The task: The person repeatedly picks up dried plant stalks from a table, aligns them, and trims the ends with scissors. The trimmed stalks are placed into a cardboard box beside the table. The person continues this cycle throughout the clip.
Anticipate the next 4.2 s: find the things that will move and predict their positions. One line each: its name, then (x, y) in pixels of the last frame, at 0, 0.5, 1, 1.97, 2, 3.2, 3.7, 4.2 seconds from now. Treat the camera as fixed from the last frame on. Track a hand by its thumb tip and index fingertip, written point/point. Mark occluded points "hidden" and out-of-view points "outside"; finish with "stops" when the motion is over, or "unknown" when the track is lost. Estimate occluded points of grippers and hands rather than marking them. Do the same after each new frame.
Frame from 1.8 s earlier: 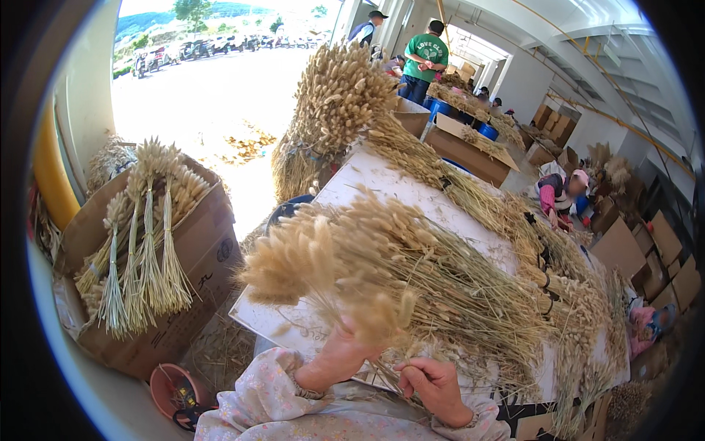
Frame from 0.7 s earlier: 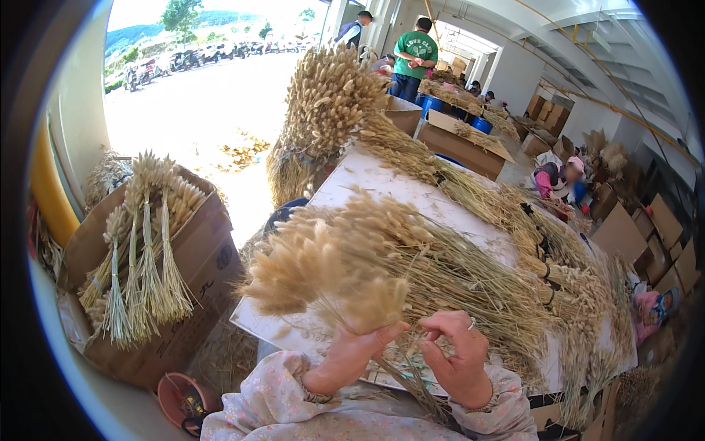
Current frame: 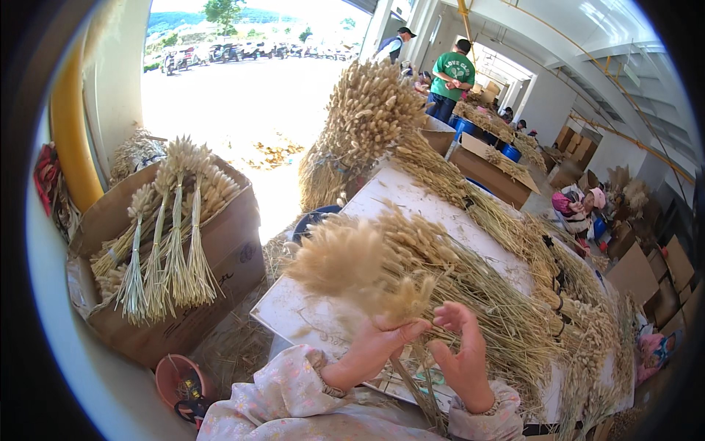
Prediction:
bunch of dried bunny tail grass: (358, 284) (345, 273) (353, 281) (300, 326) (299, 326) (296, 310) (291, 312) (291, 314)
left hand: (419, 325)/(426, 322) (396, 300)/(409, 294) (401, 321)/(418, 304) (325, 322)/(333, 342) (324, 323)/(331, 344) (318, 302)/(335, 304) (305, 306)/(322, 312) (297, 309)/(313, 319)
right hand: (430, 338)/(449, 304) (442, 372)/(434, 377) (408, 364)/(408, 359) (403, 365)/(409, 359) (412, 356)/(418, 350) (442, 362)/(442, 362) (464, 380)/(468, 369) (423, 418)/(426, 419)

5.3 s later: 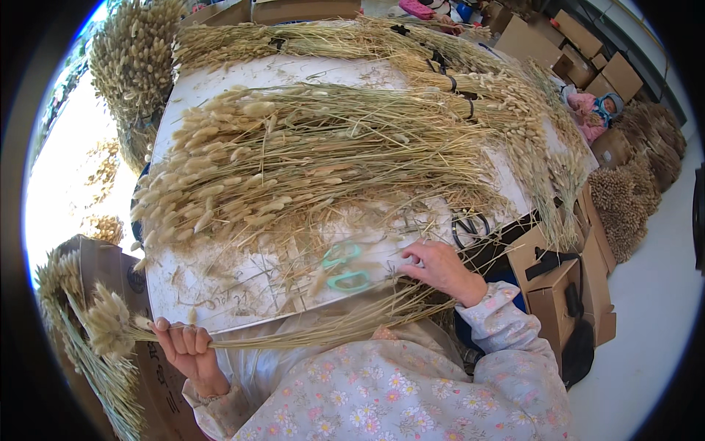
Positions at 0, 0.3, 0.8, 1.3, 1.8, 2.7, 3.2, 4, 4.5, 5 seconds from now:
bunch of dried bunny tail grass: (152, 334) (149, 337) (153, 330) (140, 346) (137, 281) (152, 269) (152, 270) (259, 276) (271, 314) (257, 325)
left hand: (152, 326)/(164, 331) (153, 325)/(165, 326) (164, 316)/(175, 318) (170, 331)/(194, 334) (180, 277)/(195, 248) (184, 282)/(193, 240) (178, 278)/(209, 267) (300, 287)/(325, 314) (305, 297)/(323, 319) (311, 289)/(329, 312)
right hand: (407, 268)/(411, 261) (404, 250)/(409, 247) (519, 102)/(514, 101) (222, 232)/(207, 197) (308, 282)/(304, 288) (275, 291)/(268, 282) (268, 308)/(260, 293) (360, 321)/(350, 297) (300, 360)/(256, 292) (258, 386)/(226, 327)

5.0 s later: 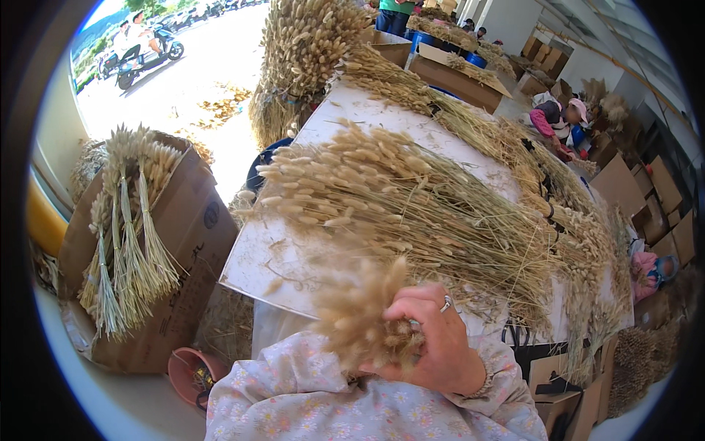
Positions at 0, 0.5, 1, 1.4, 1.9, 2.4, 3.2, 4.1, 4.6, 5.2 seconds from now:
bunch of dried bunny tail grass: (369, 322) (384, 317) (393, 302) (407, 298) (414, 316) (405, 348) (402, 358) (325, 258) (334, 260) (314, 280)
left hand: (411, 318)/(407, 341) (416, 318)/(414, 341) (448, 311)/(445, 334) (452, 319)/(449, 340) (448, 326)/(442, 347) (449, 329)/(442, 351) (439, 339)/(428, 360) (372, 269)/(381, 300) (383, 278)/(392, 303) (399, 322)/(390, 340)
right hand: (365, 364)/(388, 311) (398, 344)/(406, 304) (380, 364)/(397, 294) (389, 332)/(405, 301) (400, 353)/(420, 339) (395, 390)/(417, 383) (399, 405)/(416, 402) (395, 331)/(400, 308) (404, 300)/(403, 290) (365, 311)/(359, 304)

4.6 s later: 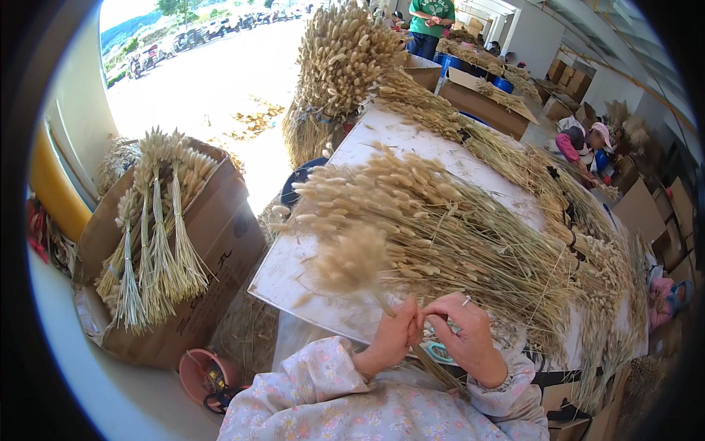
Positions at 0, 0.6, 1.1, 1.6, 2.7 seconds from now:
bunch of dried bunny tail grass: (366, 279) (347, 297) (355, 317) (367, 319) (361, 315)
left hand: (411, 299)/(417, 324) (423, 342)/(413, 358) (428, 367)/(416, 379) (431, 369)/(420, 377) (426, 375)/(420, 379)
right hand: (430, 321)/(430, 311) (395, 328)/(390, 321) (392, 330)/(392, 322) (409, 345)/(408, 343) (407, 315)/(406, 306)

